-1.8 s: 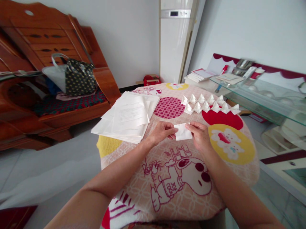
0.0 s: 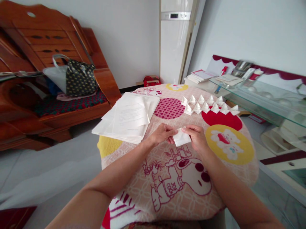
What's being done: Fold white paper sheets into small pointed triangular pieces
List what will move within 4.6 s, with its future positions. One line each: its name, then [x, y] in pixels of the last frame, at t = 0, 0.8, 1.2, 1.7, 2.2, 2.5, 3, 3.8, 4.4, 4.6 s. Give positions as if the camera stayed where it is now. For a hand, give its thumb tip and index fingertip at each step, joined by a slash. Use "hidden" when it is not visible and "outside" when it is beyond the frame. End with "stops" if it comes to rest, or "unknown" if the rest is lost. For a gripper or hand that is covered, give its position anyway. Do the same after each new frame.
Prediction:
small folded white paper: [182, 137] [175, 130] [175, 129] [179, 129] [179, 128] [180, 129] [180, 131] [178, 139] stops
left hand: [181, 131]/[175, 139] [175, 125]/[170, 130] [175, 124]/[171, 129] [176, 129]/[173, 129] [177, 131]/[174, 131] [177, 128]/[171, 132] [177, 135]/[174, 140] [172, 138]/[177, 141] [171, 143]/[176, 142] [171, 143]/[176, 142]
right hand: [182, 129]/[186, 134] [180, 129]/[180, 135] [181, 128]/[182, 135] [184, 126]/[186, 133] [185, 126]/[185, 131] [187, 124]/[186, 131] [185, 127]/[186, 132] [184, 134]/[184, 139] [180, 144]/[181, 148] [180, 143]/[182, 148]

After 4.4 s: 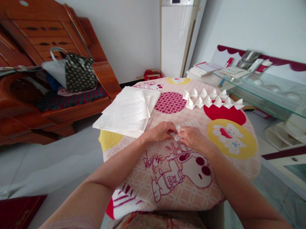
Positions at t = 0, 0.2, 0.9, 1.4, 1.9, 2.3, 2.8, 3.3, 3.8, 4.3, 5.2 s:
left hand: [171, 137]/[177, 136] [172, 138]/[177, 137] [174, 131]/[175, 133] [176, 131]/[174, 133] [172, 134]/[172, 135] [169, 134]/[172, 132] [168, 133]/[171, 131] [171, 132]/[175, 133] [175, 132]/[175, 129] [176, 126]/[172, 126] [177, 122]/[171, 123]
right hand: [181, 139]/[181, 142] [181, 137]/[183, 143] [182, 133]/[185, 138] [183, 132]/[185, 136] [183, 134]/[185, 139] [182, 132]/[182, 137] [181, 132]/[182, 135] [181, 132]/[182, 136] [180, 131]/[182, 136] [186, 122]/[186, 128] [183, 125]/[182, 126]

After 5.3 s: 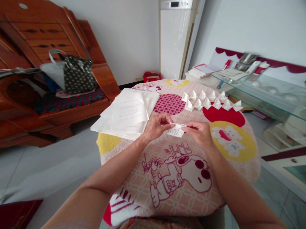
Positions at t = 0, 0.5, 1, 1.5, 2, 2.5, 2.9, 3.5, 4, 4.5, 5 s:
small folded white paper: [176, 130] [175, 131] [172, 137] [170, 141] [169, 136] [170, 135] [173, 139] [182, 128] [183, 128] [180, 129] [178, 134]
left hand: [177, 126]/[170, 125] [177, 127]/[170, 126] [175, 132]/[169, 130] [175, 136]/[170, 133] [172, 130]/[166, 127] [174, 130]/[167, 127] [177, 133]/[170, 129] [178, 130]/[176, 125] [177, 127]/[174, 125] [176, 128]/[176, 124] [175, 134]/[175, 136]
right hand: [182, 128]/[181, 128] [182, 129]/[182, 131] [181, 136]/[184, 142] [181, 144]/[182, 146] [181, 134]/[182, 138] [179, 135]/[181, 137] [175, 135]/[178, 138] [184, 126]/[186, 130] [184, 126]/[185, 130] [182, 126]/[184, 133] [178, 131]/[183, 137]

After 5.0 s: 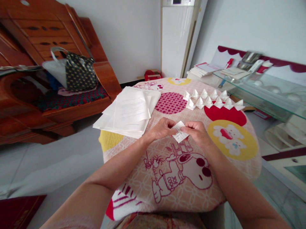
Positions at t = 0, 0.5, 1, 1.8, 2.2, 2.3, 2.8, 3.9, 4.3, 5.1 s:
small folded white paper: [180, 132] [182, 130] [179, 131] [177, 132] [177, 129] [178, 128] [182, 124] [180, 127] [176, 125] [177, 127]
left hand: [177, 132]/[176, 134] [172, 124]/[173, 127] [179, 131]/[178, 132] [182, 133]/[180, 134] [181, 128]/[178, 131] [180, 127]/[178, 130] [175, 124]/[176, 116] [179, 127]/[179, 127] [174, 125]/[175, 126] [175, 135]/[180, 129]
right hand: [180, 129]/[185, 135] [183, 127]/[186, 132] [180, 127]/[181, 133] [181, 130]/[188, 138] [183, 127]/[187, 135] [183, 126]/[187, 134] [187, 123]/[188, 129] [182, 125]/[181, 120] [183, 128]/[177, 125] [179, 130]/[177, 132]

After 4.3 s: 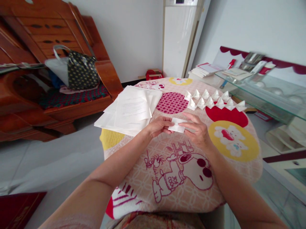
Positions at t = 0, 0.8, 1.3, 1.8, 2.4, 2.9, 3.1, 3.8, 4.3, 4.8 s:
left hand: [175, 125]/[177, 126] [176, 134]/[181, 129] [181, 133]/[183, 132] [182, 130]/[182, 132] [181, 127]/[183, 128] [180, 126]/[182, 127] [181, 126]/[183, 126] [181, 124]/[181, 125] stops
right hand: [184, 128]/[179, 125] [180, 130]/[178, 132] [180, 129]/[182, 133] [182, 126]/[184, 132] [185, 124]/[187, 127] [185, 124]/[185, 131] [185, 123]/[186, 131] [183, 124]/[184, 128] [184, 125]/[184, 127] [186, 127]/[187, 125]

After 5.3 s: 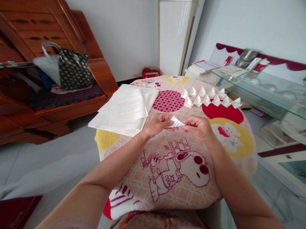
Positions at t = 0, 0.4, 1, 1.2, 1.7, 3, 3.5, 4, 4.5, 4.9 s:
left hand: [177, 124]/[177, 125] [177, 123]/[179, 123] [177, 121]/[179, 121] [178, 121]/[180, 121] [176, 122]/[179, 121] [177, 126]/[176, 128] [179, 127]/[176, 129] [178, 127]/[174, 129] [179, 129]/[177, 129] [181, 128]/[177, 130]

